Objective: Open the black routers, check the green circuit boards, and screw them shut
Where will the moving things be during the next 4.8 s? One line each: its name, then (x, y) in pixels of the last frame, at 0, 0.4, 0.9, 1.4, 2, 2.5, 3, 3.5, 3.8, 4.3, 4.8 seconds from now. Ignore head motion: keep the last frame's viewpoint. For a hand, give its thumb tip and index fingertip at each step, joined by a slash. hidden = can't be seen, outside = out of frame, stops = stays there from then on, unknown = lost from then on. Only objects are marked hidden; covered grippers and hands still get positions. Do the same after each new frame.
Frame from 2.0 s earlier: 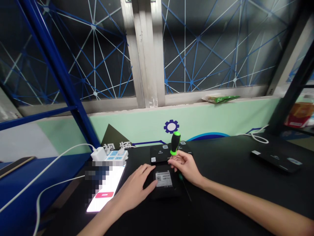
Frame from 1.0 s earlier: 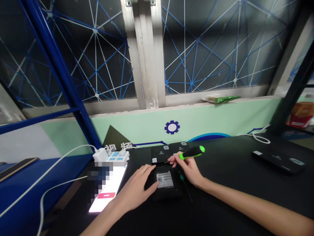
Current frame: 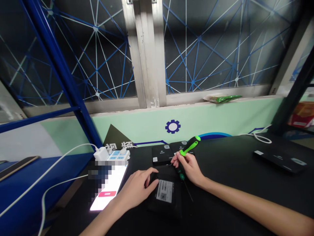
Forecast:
black router with white barcode label: (165, 192) (161, 185) (165, 185) stops
bright green and black screwdriver: (185, 151) (186, 151) (179, 153) (173, 152) (171, 153) (171, 151) (173, 151) (172, 152) (170, 150) (173, 151) (174, 153)
right hand: (177, 154)/(174, 163) (178, 154)/(175, 164) (171, 159)/(170, 165) (167, 164)/(174, 165) (168, 164)/(168, 165) (170, 161)/(167, 164) (169, 163)/(173, 164) (167, 166)/(168, 165) (168, 162)/(167, 164) (168, 164)/(172, 165) (167, 166)/(171, 164)

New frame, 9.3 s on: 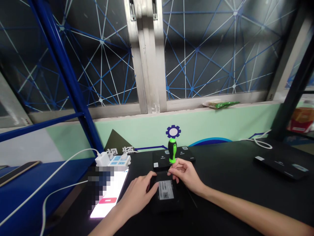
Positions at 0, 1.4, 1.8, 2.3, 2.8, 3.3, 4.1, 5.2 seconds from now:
bright green and black screwdriver: (172, 157) (186, 170) (183, 165) (186, 158) (187, 158) (187, 159) (173, 162) (179, 161)
left hand: (158, 182)/(158, 179) (157, 181)/(157, 178) (157, 181)/(157, 178) (161, 189)/(159, 177) (162, 190)/(155, 183) (161, 189)/(156, 182) (163, 191)/(155, 181) (160, 189)/(160, 180)
right hand: (169, 169)/(173, 170) (173, 167)/(168, 172) (173, 167)/(170, 175) (176, 160)/(173, 172) (179, 162)/(178, 178) (179, 163)/(179, 179) (170, 171)/(173, 181) (171, 175)/(176, 174)

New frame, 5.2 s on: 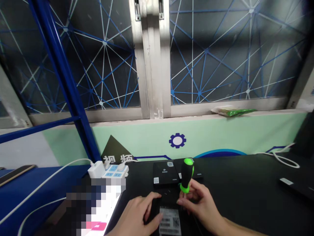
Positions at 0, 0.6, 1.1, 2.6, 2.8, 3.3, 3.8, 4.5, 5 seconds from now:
bright green and black screwdriver: (185, 182) (186, 186) (182, 188) (184, 187) (182, 186) (181, 189) (186, 191) (185, 187) (183, 188)
right hand: (175, 202)/(181, 199) (176, 203)/(182, 205) (181, 203)/(174, 203) (176, 205)/(181, 206) (179, 202)/(178, 206) (176, 205)/(181, 204) (177, 204)/(180, 207) (175, 205)/(181, 206) (175, 206)/(181, 205)

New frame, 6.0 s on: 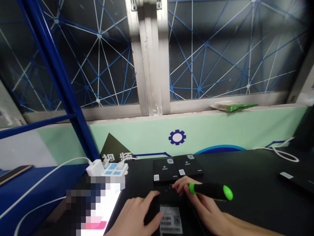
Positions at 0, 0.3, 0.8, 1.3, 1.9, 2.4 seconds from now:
bright green and black screwdriver: (201, 189) (199, 190) (198, 189) (204, 189) (203, 168) (199, 181)
left hand: (159, 213)/(158, 195) (159, 213)/(158, 195) (159, 213)/(158, 196) (159, 213)/(157, 194) (160, 212)/(158, 198) (161, 214)/(158, 203)
right hand: (187, 187)/(181, 197) (185, 191)/(181, 203) (185, 189)/(182, 201) (187, 186)/(179, 184) (198, 164)/(193, 171) (190, 180)/(191, 181)

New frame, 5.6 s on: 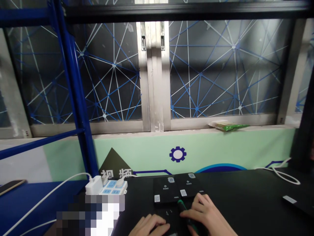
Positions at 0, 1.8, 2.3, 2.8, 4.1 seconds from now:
dark green screwdriver: (187, 216) (196, 194) (183, 190) (183, 190) (181, 203)
right hand: (192, 225)/(180, 217) (188, 175)/(190, 178) (184, 166)/(180, 176) (185, 167)/(185, 176) (181, 172)/(186, 186)

